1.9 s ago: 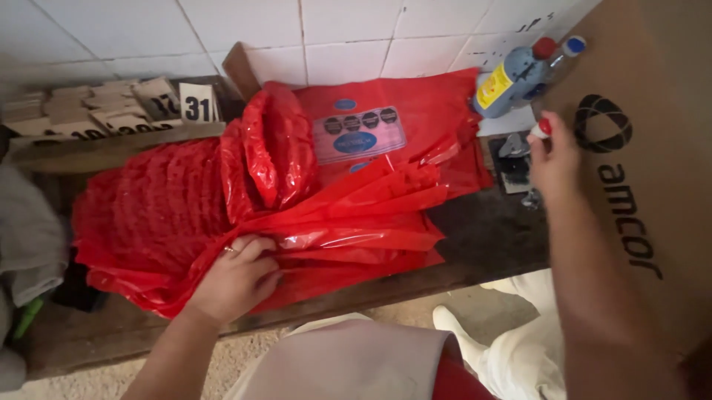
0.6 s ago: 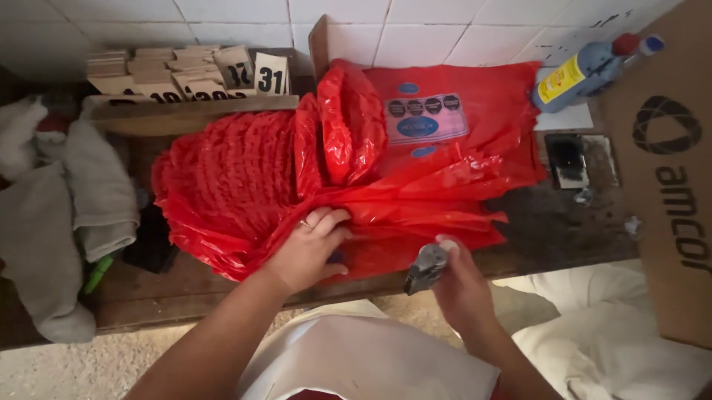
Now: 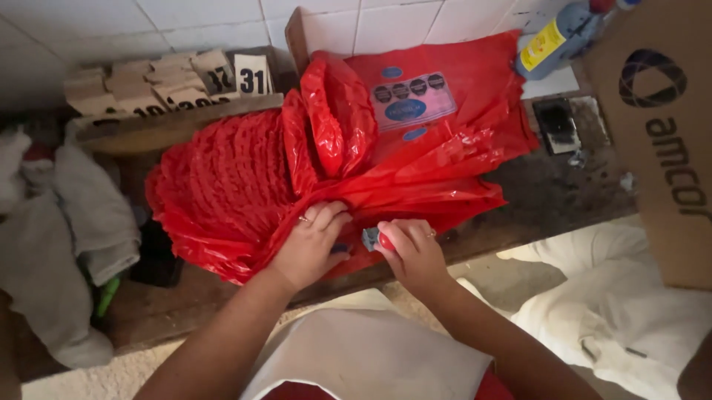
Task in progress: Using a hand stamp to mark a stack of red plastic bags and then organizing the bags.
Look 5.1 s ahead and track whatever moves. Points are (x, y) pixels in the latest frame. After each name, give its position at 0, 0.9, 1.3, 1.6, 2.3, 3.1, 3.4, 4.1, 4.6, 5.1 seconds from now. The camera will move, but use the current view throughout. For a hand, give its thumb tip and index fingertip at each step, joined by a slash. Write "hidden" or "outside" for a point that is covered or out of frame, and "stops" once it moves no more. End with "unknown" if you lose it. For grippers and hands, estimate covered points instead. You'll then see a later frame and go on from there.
hand stamp: (378, 239) (532, 245) (555, 202) (553, 185) stops
large stack of ruffled red plastic bags: (332, 169) (332, 169) (332, 169) (332, 169) (332, 169) (344, 174) (342, 176) (345, 184) (315, 197) (332, 187)
left hand: (344, 259)/(348, 218) (345, 258)/(349, 220) (352, 246)/(354, 225) (382, 277)/(386, 265) (343, 294)/(326, 249) (177, 269)/(202, 248) (216, 243)/(229, 222) (235, 247)/(221, 214) (218, 255)/(174, 191) (268, 229)/(207, 179)
right hand: (377, 246)/(380, 223) (566, 240)/(575, 230) (572, 186)/(581, 172) (544, 159)/(560, 133) (433, 180)/(424, 157) (327, 147)/(338, 135) (331, 174)/(323, 157) (299, 156)/(297, 162) (269, 190)/(263, 205) (319, 185)/(309, 199)

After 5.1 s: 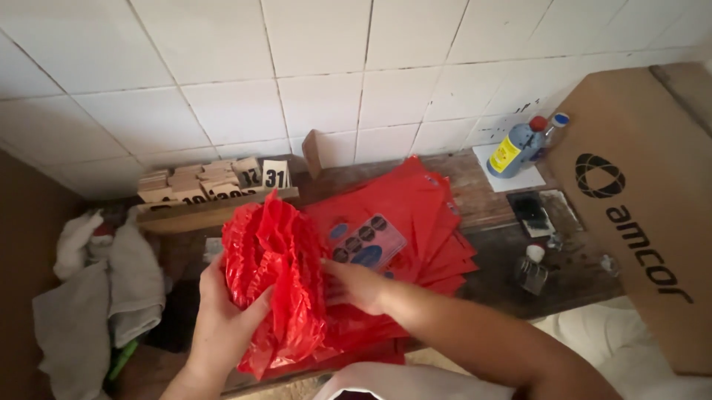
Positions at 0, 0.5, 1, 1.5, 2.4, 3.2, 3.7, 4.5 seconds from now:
large stack of ruffled red plastic bags: (334, 267) (337, 273) (352, 266) (373, 250) (397, 249) (409, 236) (464, 226) outside
left hand: (272, 290)/(230, 251) (268, 293)/(222, 260) (281, 290)/(228, 261) (336, 272)/(274, 239) (345, 198)/(339, 190) (297, 300)/(308, 296) (381, 243)/(383, 240) (688, 138)/(698, 129)
right hand: (319, 260)/(310, 273) (433, 239)/(397, 229) (410, 207)/(410, 177) (380, 231)/(355, 242) (384, 235)/(391, 197) (414, 238)/(409, 223) (496, 295)/(489, 272) outside

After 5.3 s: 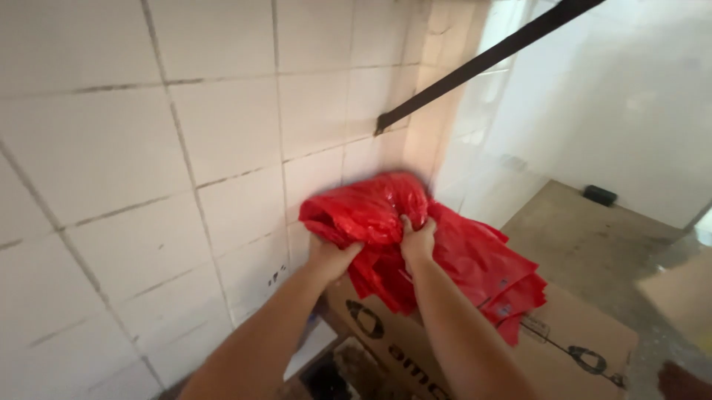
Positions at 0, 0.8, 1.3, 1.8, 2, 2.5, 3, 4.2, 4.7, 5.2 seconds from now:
large stack of ruffled red plastic bags: (406, 239) hidden hidden hidden hidden hidden hidden (370, 199) stops
folded stack of smooth red plastic bags: hidden hidden hidden hidden hidden hidden hidden (610, 294) (488, 264) (466, 256)
left hand: (373, 250)/(343, 232) outside unknown

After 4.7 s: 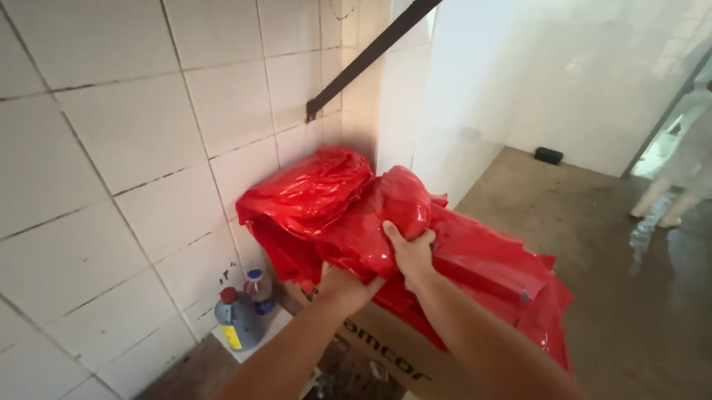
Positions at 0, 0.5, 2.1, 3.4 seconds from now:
folded stack of smooth red plastic bags: (428, 250) (406, 245) hidden hidden
left hand: (394, 275)/(367, 260) (348, 309)/(324, 277) unknown
right hand: (382, 219)/(419, 229) (387, 226)/(408, 228) outside unknown

